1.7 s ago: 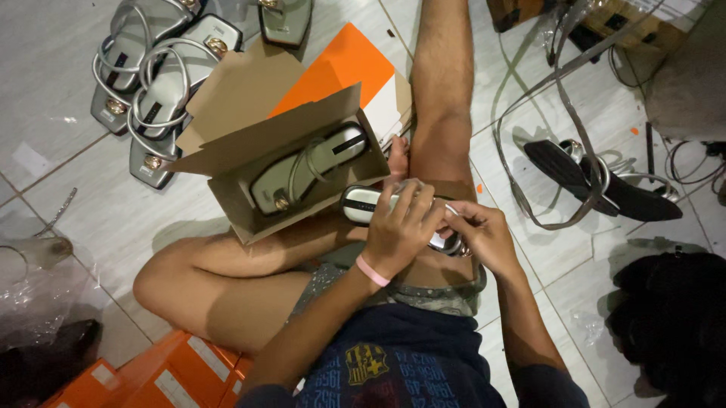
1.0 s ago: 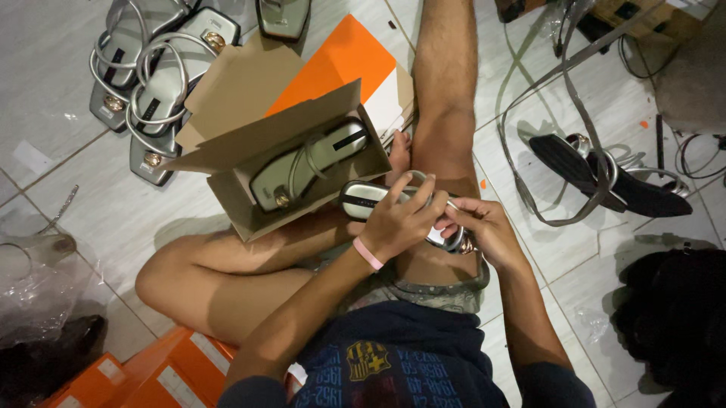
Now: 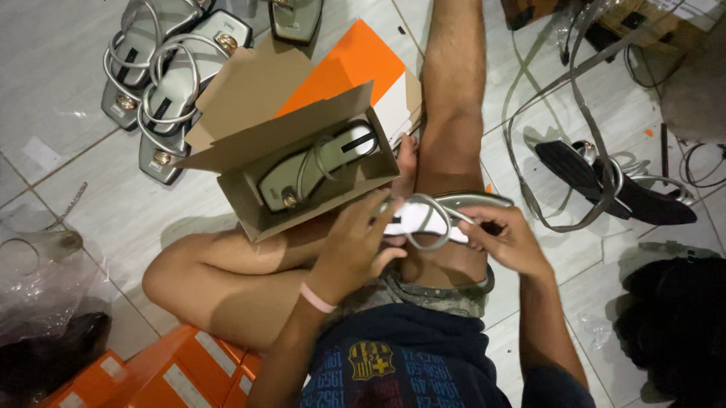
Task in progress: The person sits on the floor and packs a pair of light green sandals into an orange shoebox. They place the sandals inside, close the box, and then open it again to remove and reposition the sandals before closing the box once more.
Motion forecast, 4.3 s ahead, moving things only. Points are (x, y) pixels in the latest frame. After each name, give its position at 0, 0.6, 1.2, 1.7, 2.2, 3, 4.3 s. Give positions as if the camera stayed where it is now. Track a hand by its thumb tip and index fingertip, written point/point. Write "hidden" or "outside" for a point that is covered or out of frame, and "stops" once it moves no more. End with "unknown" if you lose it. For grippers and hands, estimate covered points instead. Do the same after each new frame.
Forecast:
light green sandal with gold ornament: (437, 220) (440, 220) (424, 229) (416, 232) (413, 229) (422, 232) (422, 228)
left hand: (402, 252)/(396, 202) (407, 247)/(406, 233) (407, 261)/(407, 253) (405, 267)/(408, 260) (389, 239)/(393, 234) (390, 248)/(398, 242) (411, 250)/(411, 244)
right hand: (461, 225)/(455, 214) (448, 246)/(440, 241) (443, 259)/(437, 253) (437, 266)/(432, 269) (436, 253)/(421, 254) (439, 263)/(432, 258) (434, 266)/(430, 257)

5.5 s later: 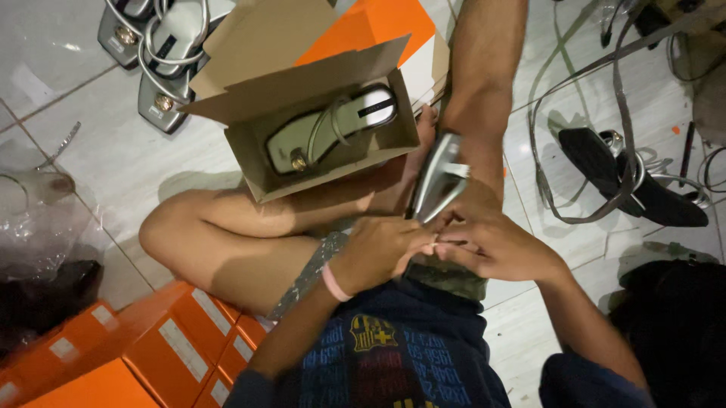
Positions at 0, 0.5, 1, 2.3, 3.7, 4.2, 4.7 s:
light green sandal with gold ornament: (431, 198) (414, 212) (426, 217) (444, 225) hidden hidden (442, 140)
left hand: (428, 249)/(428, 243) (407, 251)/(410, 241) (421, 259)/(427, 254) (419, 249)/(413, 239) unknown
right hand: (441, 256)/(438, 250) (447, 258)/(447, 267) (452, 272)/(450, 272) (442, 265)/(436, 249) outside outside outside

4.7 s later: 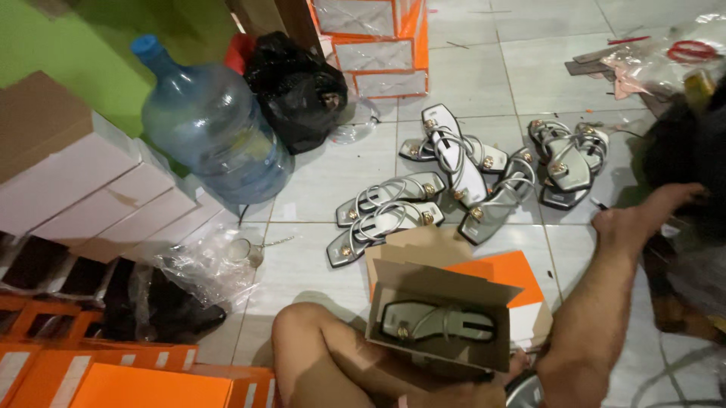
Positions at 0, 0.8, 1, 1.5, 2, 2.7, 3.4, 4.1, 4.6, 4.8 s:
light green sandal with gold ornament: (524, 394) outside outside outside outside outside outside outside outside outside
right hand: (650, 156)/(689, 186) outside outside outside outside outside outside outside outside outside

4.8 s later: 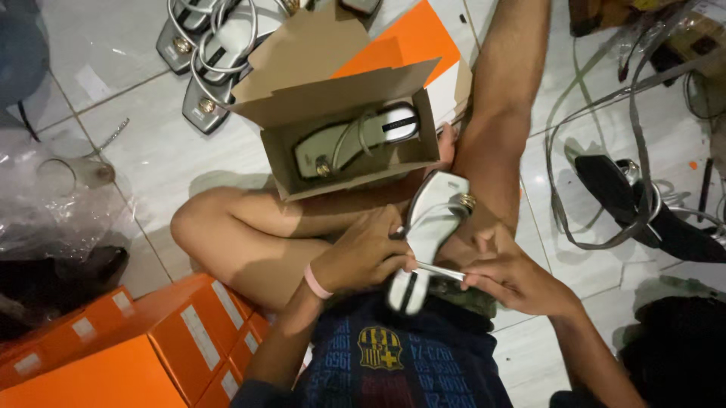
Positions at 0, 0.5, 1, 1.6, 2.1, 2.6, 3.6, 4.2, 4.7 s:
light green sandal with gold ornament: (425, 240) (417, 244) (394, 234) (409, 220) (418, 219) (427, 222) (433, 221) (441, 213) (397, 142)
left hand: (418, 272)/(411, 264) (433, 272)/(423, 260) (382, 256)/(386, 224) (380, 257)/(381, 204) (385, 257)/(390, 217) (397, 262)/(403, 221) (399, 255)/(396, 195) (380, 242)/(411, 212) (322, 192)/(317, 137)
right hand: (465, 286)/(459, 284) (447, 278)/(446, 281) (453, 237)/(439, 224) (468, 227)/(478, 209) (459, 215)/(477, 199) (424, 235)/(434, 217) (452, 259)/(449, 239) (526, 205)/(495, 162) (451, 121)/(462, 80)

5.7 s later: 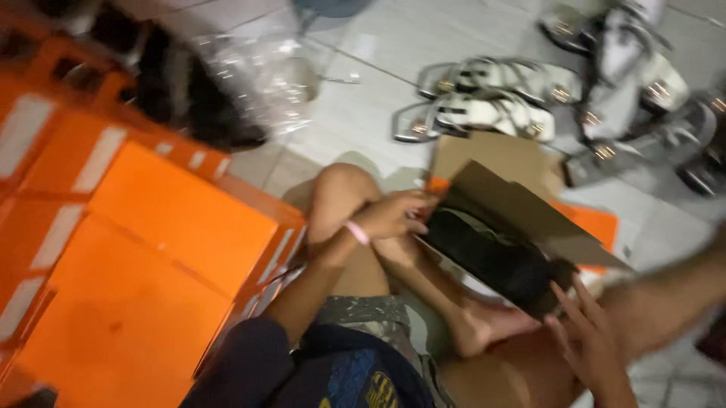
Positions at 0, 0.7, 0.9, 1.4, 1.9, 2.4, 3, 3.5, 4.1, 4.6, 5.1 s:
light green sandal with gold ornament: (488, 258) (482, 250) (483, 253) (484, 253) (486, 252) (455, 238) hidden hidden hidden hidden hidden
light green sandal with gold ornament: hidden hidden (480, 230) (482, 231) (480, 230) (465, 225) hidden hidden hidden hidden hidden
orange cardboard shoebox: (499, 244) (494, 241) (491, 246) (491, 247) (493, 245) (498, 245) (488, 254) (487, 253) (484, 257) (486, 257) (497, 269)
left hand: (426, 231)/(439, 199) (435, 246)/(416, 232) (432, 246)/(414, 234) (433, 247)/(414, 233) (434, 246)/(418, 230) (433, 247)/(419, 230) (419, 243)/(425, 210) (434, 268)/(451, 263) (444, 287)/(449, 284) (452, 284)/(460, 274) (472, 302)/(483, 294)
right hand: (545, 314)/(554, 283) (510, 290)/(540, 261) (505, 290)/(530, 271) (464, 293)/(475, 266) (463, 294)/(471, 272) (477, 260)/(507, 246) (470, 290)/(467, 251) (488, 306)/(481, 273) (468, 308)/(467, 296) (476, 296)/(488, 280) (485, 282)/(508, 233)

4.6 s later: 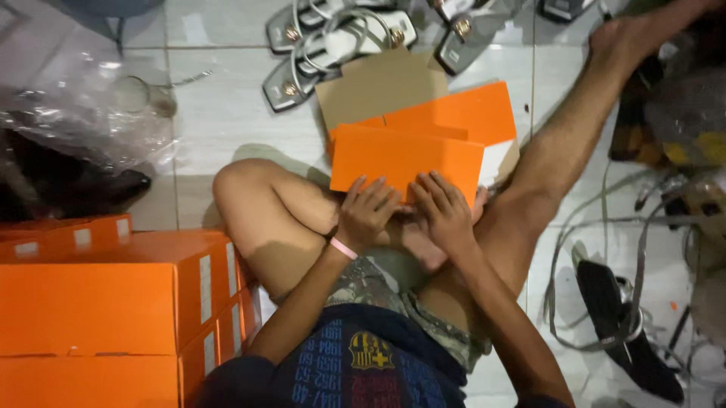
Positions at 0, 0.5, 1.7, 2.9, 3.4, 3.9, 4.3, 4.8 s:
orange cardboard shoebox: (406, 167) (419, 169) outside hidden hidden hidden hidden hidden
orange and white folding shoebox: (445, 113) (445, 113) (445, 113) (466, 112) (426, 141) (434, 140) (426, 142) (429, 160)
left hand: (392, 207)/(394, 194) (415, 212)/(420, 201) outside (421, 197)/(424, 154) (362, 142)/(356, 108) (390, 140)/(396, 124) (413, 147)/(401, 115) (419, 129)/(414, 115)
right hand: (419, 205)/(419, 186) (422, 189)/(417, 135) (235, 294)/(182, 271) (474, 201)/(484, 171) (424, 143)/(448, 125) (494, 134)/(515, 119) (479, 152)/(479, 139) (522, 161)/(536, 140)

